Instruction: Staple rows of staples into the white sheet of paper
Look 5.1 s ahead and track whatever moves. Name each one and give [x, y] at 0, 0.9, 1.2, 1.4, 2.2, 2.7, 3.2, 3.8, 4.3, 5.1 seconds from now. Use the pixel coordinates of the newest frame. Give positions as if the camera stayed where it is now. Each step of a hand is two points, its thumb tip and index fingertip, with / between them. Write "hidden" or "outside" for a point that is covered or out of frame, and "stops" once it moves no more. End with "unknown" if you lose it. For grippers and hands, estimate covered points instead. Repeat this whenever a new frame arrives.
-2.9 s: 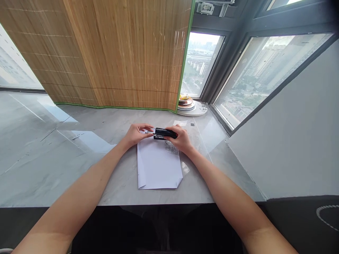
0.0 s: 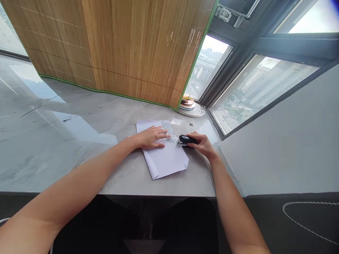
black stapler with orange button: [188, 140] [180, 142] [179, 142] [179, 142] [186, 140] [182, 131] [185, 139] [191, 144] stops
white sheet of paper: [162, 149] [162, 151] [162, 151] [162, 151] [162, 151] [162, 151] [184, 157] [191, 157] [185, 155] [123, 149]
left hand: [164, 146]/[171, 138] [165, 151]/[175, 150] [165, 151]/[175, 151] [165, 151]/[175, 151] [164, 150]/[174, 150] [151, 119]/[154, 125] [150, 120]/[149, 125] [149, 119]/[140, 122] [128, 101]/[122, 114] [46, 94]/[70, 109]
right hand: [187, 144]/[185, 137] [178, 142]/[171, 135] [177, 142]/[169, 137] [176, 142]/[168, 137] [184, 142]/[179, 133] [180, 133]/[182, 130] [183, 143]/[186, 142] [209, 137]/[207, 144] [182, 130]/[185, 124] [152, 114]/[152, 122]

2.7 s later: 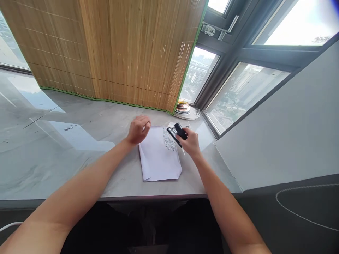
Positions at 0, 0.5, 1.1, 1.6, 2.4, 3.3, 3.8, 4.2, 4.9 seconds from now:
black stapler with orange button: [179, 133] [182, 141] [188, 145] [188, 145] [188, 145] [142, 135] [159, 139] [170, 137] [163, 141]
white sheet of paper: [159, 154] [182, 157] [189, 158] [183, 156] [123, 154] [140, 154] [160, 158] [164, 157] [160, 151]
left hand: [149, 123]/[152, 129] [148, 124]/[147, 129] [147, 123]/[139, 127] [127, 108]/[122, 119] [50, 105]/[73, 117] [90, 102]/[92, 116] [122, 109]/[115, 116] [153, 135]/[153, 133] [152, 134]/[155, 132]
right hand: [177, 135]/[178, 132] [180, 144]/[183, 143] [205, 137]/[204, 145] [179, 133]/[181, 126] [150, 118]/[150, 126] [143, 143]/[141, 137] [159, 143]/[163, 144] [170, 141]/[173, 141] [165, 143]/[163, 137]

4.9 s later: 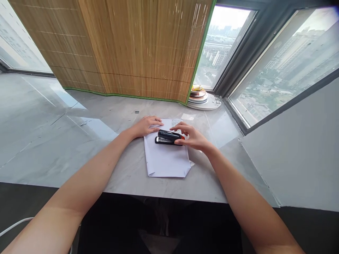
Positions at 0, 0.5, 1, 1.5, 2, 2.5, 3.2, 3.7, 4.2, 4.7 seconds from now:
black stapler with orange button: [169, 138] [169, 137] [167, 138] [164, 139] [168, 125] [168, 138] [164, 143] stops
small strip of staples: hidden hidden hidden hidden hidden [146, 121] [156, 126] [170, 115] [187, 116] [201, 117]
left hand: [160, 129]/[164, 126] [158, 127]/[164, 125] [156, 126]/[163, 125] [156, 125]/[162, 125] [155, 108]/[160, 122] [149, 111]/[149, 112] [154, 101]/[166, 113] [151, 103]/[157, 107] [138, 116]/[141, 116] [152, 111]/[149, 108]
right hand: [173, 139]/[171, 132] [178, 133]/[172, 133] [177, 136]/[173, 134] [165, 142]/[164, 137] [177, 129]/[167, 127] [167, 141]/[168, 137] [160, 139]/[152, 132] [171, 128]/[165, 120] [193, 123]/[194, 122] [161, 151]/[156, 133]

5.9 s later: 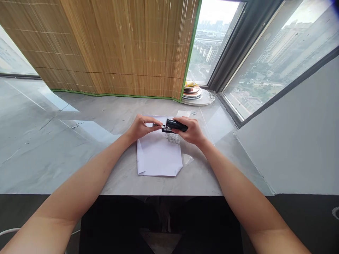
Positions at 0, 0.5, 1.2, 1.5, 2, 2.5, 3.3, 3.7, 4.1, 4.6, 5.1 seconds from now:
black stapler with orange button: [175, 126] [177, 124] [176, 125] [176, 125] [176, 125] [176, 125] [182, 125] [174, 133] [195, 120] [188, 129] [181, 128]
small strip of staples: [156, 125] [156, 122] [155, 119] [152, 114] [157, 116] [160, 123] hidden hidden hidden hidden hidden
left hand: [163, 128]/[163, 127] [160, 121]/[161, 122] [157, 115]/[159, 117] [154, 112]/[156, 115] [157, 114]/[161, 114] [162, 121]/[163, 121] [162, 128]/[163, 127] [169, 136]/[165, 128] [159, 129]/[158, 121] [161, 129]/[161, 122] [173, 144]/[174, 129]
right hand: [172, 129]/[171, 122] [174, 127]/[173, 120] [173, 128]/[172, 121] [173, 128]/[172, 122] [174, 128]/[172, 122] [173, 128]/[172, 122] [177, 128]/[177, 121] [170, 137]/[168, 130] [189, 123]/[189, 115] [182, 134]/[179, 126] [174, 131]/[171, 126]

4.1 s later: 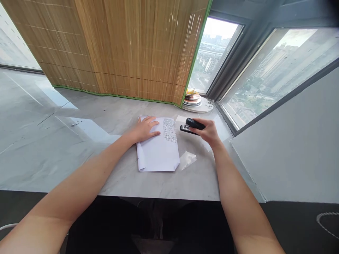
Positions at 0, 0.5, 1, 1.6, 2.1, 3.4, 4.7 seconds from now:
black stapler with orange button: [194, 126] [187, 134] [181, 133] [177, 134] [177, 134] [188, 129] [197, 144]
white sheet of paper: [157, 144] [157, 144] [156, 145] [156, 145] [156, 145] [156, 145] [192, 153]
left hand: [160, 133]/[159, 124] [162, 132]/[161, 125] [173, 148]/[174, 133] [172, 146]/[172, 134] [172, 146]/[172, 134] [169, 142]/[170, 133] [141, 117]/[134, 120]
right hand: [189, 129]/[190, 121] [181, 138]/[180, 131] [174, 135]/[172, 130] [171, 135]/[167, 133] [170, 135]/[167, 134] [185, 133]/[187, 129] [186, 124]/[189, 119]

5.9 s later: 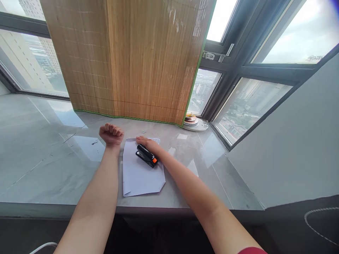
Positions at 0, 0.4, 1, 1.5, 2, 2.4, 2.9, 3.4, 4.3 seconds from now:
black stapler with orange button: [147, 156] [173, 157] [173, 158] [180, 143] [177, 146] stops
white sheet of paper: [142, 167] [171, 167] stops
left hand: [104, 121]/[108, 131] [142, 130]/[137, 133] [161, 144]/[158, 146] [162, 143]/[161, 144] [166, 149]/[166, 144] [167, 151]/[167, 143] [164, 137]/[163, 140] stops
right hand: [140, 144]/[134, 142] [168, 146]/[160, 144] [174, 154]/[173, 151] [182, 145]/[179, 138] [183, 144]/[178, 137] [187, 145]/[179, 140] [190, 148]/[184, 142] [190, 157]/[183, 143] [189, 158]/[182, 143]

